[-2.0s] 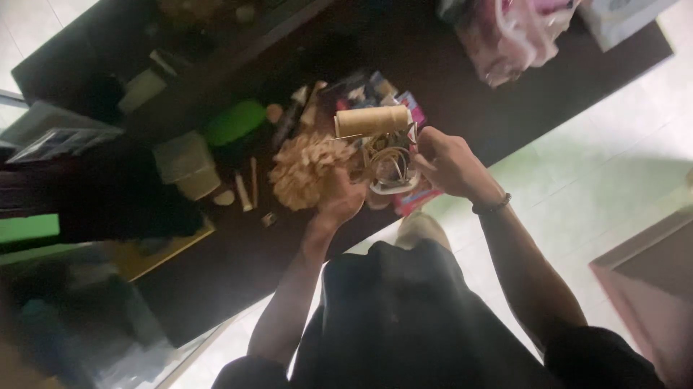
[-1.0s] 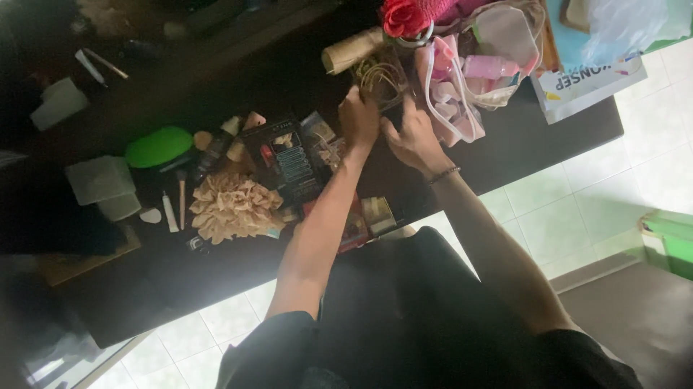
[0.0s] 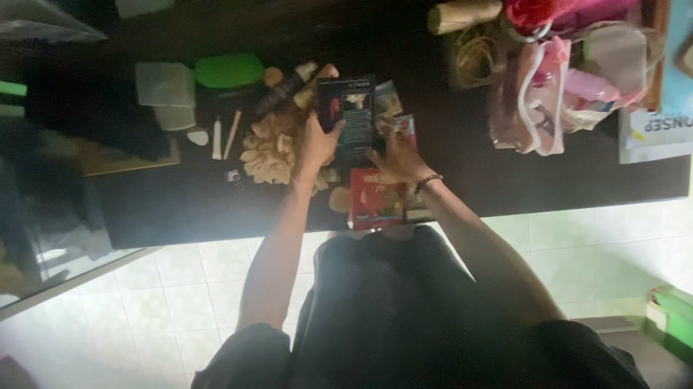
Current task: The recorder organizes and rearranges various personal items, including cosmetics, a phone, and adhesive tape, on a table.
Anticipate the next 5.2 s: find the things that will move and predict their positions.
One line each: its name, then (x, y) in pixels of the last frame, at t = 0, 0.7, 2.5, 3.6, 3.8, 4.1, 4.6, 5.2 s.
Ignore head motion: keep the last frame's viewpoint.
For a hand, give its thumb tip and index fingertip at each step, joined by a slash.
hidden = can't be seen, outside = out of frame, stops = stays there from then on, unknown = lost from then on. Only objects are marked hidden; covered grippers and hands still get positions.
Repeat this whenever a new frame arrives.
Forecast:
beige thread spool: (463, 15) (463, 15) hidden (489, 17) (483, 16) stops
dark blue Kemei box: (348, 117) (335, 111) (415, 35) (428, 40) stops
roll of adhesive tape: hidden hidden hidden hidden hidden (361, 121) (319, 109) (268, 122)
pink sachet: (404, 128) (404, 128) (404, 128) (404, 128) (404, 128) (404, 128) (406, 142) (396, 108)
left hand: (343, 119)/(325, 105) (325, 80)/(331, 90) (396, 69)/(379, 40) (371, 114)/(373, 93) (362, 103)/(358, 89) (350, 105)/(354, 92) (314, 104)/(304, 92) (288, 119)/(274, 101)
right hand: (370, 153)/(383, 120) (357, 149)/(367, 91) unknown

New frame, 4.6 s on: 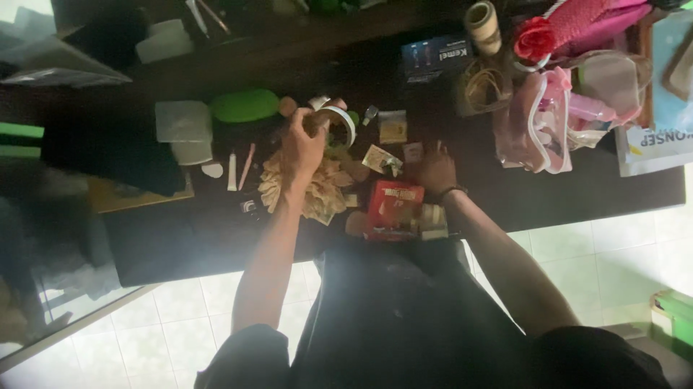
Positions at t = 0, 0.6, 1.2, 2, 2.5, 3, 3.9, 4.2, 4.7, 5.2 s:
roll of adhesive tape: (332, 128) (285, 143) (316, 150) (339, 151) stops
pink sachet: (414, 155) (405, 123) (437, 137) (488, 158) (487, 147) (441, 131) (446, 107) stops
small clear packet with tan contents: (392, 126) (392, 126) (392, 126) (404, 131) (424, 123) (413, 130) hidden hidden hidden hidden
red box: (394, 211) (394, 211) (394, 211) (394, 211) (394, 211) (394, 211) (394, 211) (394, 211) (388, 207) (386, 182)
left hand: (324, 123)/(315, 112) (302, 139)/(287, 122) (340, 146)/(338, 136) (415, 143)/(404, 129) (428, 140)/(426, 138) (422, 150)/(411, 145) (415, 134)/(408, 130) (377, 165)/(361, 157) (379, 217)/(355, 211) (366, 186)/(367, 189)
right hand: (404, 172)/(428, 144) (410, 124)/(409, 125) (386, 139)/(401, 118) (477, 164)/(478, 163) (466, 158)/(471, 150) (442, 148)/(445, 144) (444, 166)/(444, 160) (445, 227)/(449, 193) (456, 217)/(459, 198) (451, 198)/(457, 176)

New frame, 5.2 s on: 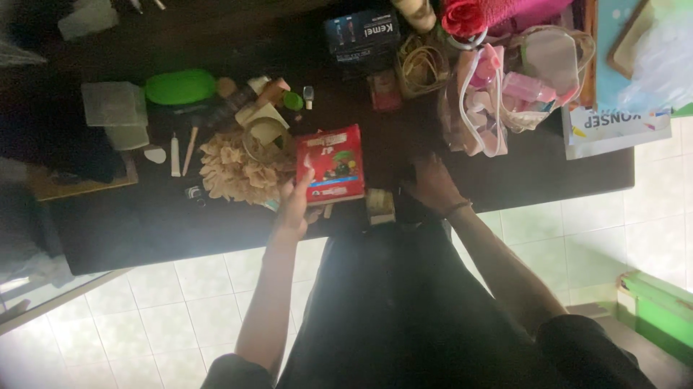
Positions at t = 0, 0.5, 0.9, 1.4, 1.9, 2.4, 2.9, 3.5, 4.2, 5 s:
red box: (330, 165) (368, 142) (386, 140) (406, 136) (409, 130) (408, 123) stops
small black phone: (409, 205) (409, 205) (409, 205) (410, 195) (411, 197) (491, 168) (505, 140) (513, 145) hidden hidden
small white cosmetic jar: (378, 200) (378, 200) (378, 200) (378, 200) (378, 200) (380, 198) (383, 197) (359, 176) (332, 176) hidden
small gold box: (381, 215) (381, 215) (381, 215) (381, 215) (381, 215) (381, 215) (381, 215) (378, 199) (393, 163) (348, 108)
left hand: (311, 170)/(317, 174) (355, 150)/(353, 151) (376, 149)/(365, 147) (396, 146)/(382, 145) (397, 142)/(376, 137) (395, 167)/(388, 152) (395, 192)/(378, 164) (371, 189)/(359, 163) (329, 164)/(335, 171) (342, 114)/(340, 121)
right hand: (406, 182)/(413, 160) (423, 156)/(421, 152) (406, 192)/(417, 169) (409, 198)/(425, 182) (414, 196)/(425, 188) (493, 176)/(502, 175) (498, 153)/(509, 148) (396, 195)/(412, 183) (391, 175)/(394, 165) (370, 135)/(377, 143)

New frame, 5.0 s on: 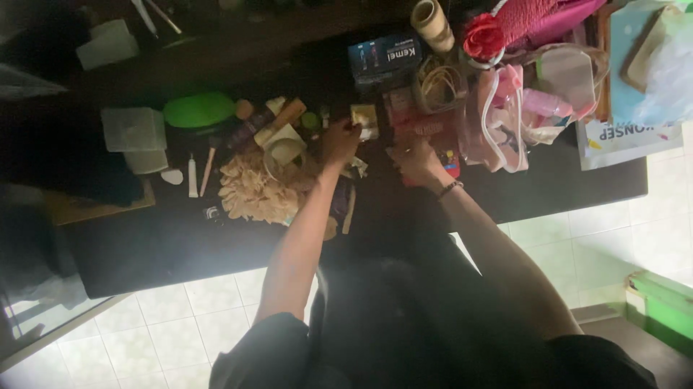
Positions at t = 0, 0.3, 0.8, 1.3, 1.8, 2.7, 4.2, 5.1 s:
small white cosmetic jar: hidden hidden (364, 140) (392, 148) (460, 139) (539, 122) hidden hidden
small gold box: (365, 121) (369, 121) (370, 107) stops
pale green spouted sachet: (355, 168) (355, 168) (355, 168) (355, 168) (355, 168) (355, 168) (355, 168) (350, 136)
pink clear cosmetics pouch: (495, 119) (495, 119) (495, 119) (495, 119) (495, 119) (508, 101) (497, 91) (498, 103)
left hand: (359, 127)/(355, 133) (363, 122)/(354, 123) (358, 132)/(364, 133) (380, 146)/(389, 160) (458, 152)/(457, 135) (484, 132)/(474, 129) (417, 146)/(410, 143) (345, 141)/(341, 139)
right hand: (390, 149)/(396, 156) (393, 154)/(396, 153) (369, 160)/(378, 130) (398, 158)/(398, 136) (466, 151)/(467, 132) (532, 136)/(557, 105) (476, 116)/(480, 104) (366, 207)/(357, 190)

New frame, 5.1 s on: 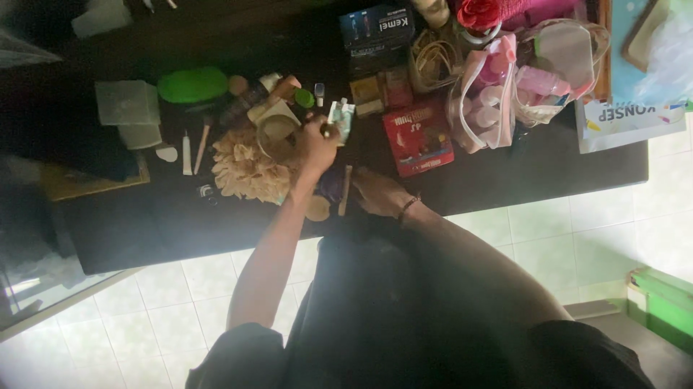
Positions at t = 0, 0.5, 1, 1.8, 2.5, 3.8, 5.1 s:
pale green spouted sachet: (341, 121) (391, 142) (409, 146) (465, 135) (513, 64) (437, 60) (432, 63)
left hand: (338, 127)/(333, 125) (391, 141)/(388, 141) (410, 134)/(402, 143) (470, 130)/(471, 122) (540, 87)/(527, 79) (442, 76)/(437, 65) (393, 133)/(385, 108)
right hand: (357, 194)/(349, 177) (407, 154)/(402, 154) (422, 162)/(418, 160) (496, 151)/(491, 145) (565, 86)/(555, 76) (460, 116)/(454, 94) (395, 130)/(399, 118)

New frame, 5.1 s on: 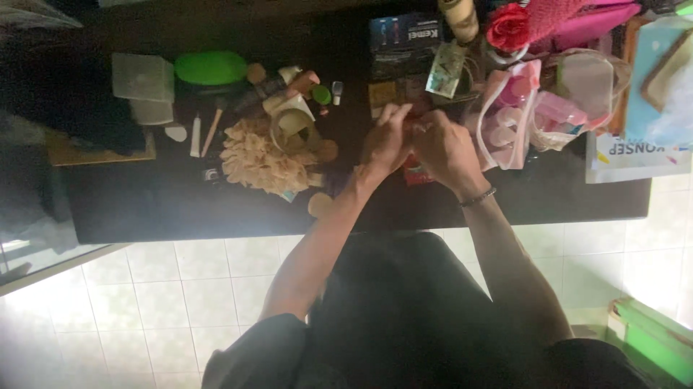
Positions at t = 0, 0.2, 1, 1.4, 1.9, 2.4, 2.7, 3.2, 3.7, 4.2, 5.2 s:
roll of adhesive tape: (293, 130) (293, 130) (318, 129) (398, 135) (530, 122) (559, 114) (535, 107) (452, 115) (442, 109) (472, 67) (487, 53)
left hand: (410, 134)/(404, 108) (340, 132)/(326, 103) (340, 153)/(292, 108) (413, 161)/(376, 103) (511, 125)/(498, 106) (533, 124)/(520, 109) (516, 109)/(499, 105) (436, 115)/(423, 118) (429, 121)/(416, 119) (484, 78)/(459, 81) (430, 46)/(389, 21)
right hand: (414, 131)/(418, 119) (384, 145)/(394, 135) (352, 144)/(354, 145) (413, 145)/(414, 134) (546, 136)/(545, 123) (589, 127)/(586, 114) (596, 99)/(591, 87) (522, 126)/(515, 118) (455, 148)/(464, 121) (474, 104)/(477, 88) (490, 84)/(489, 71)

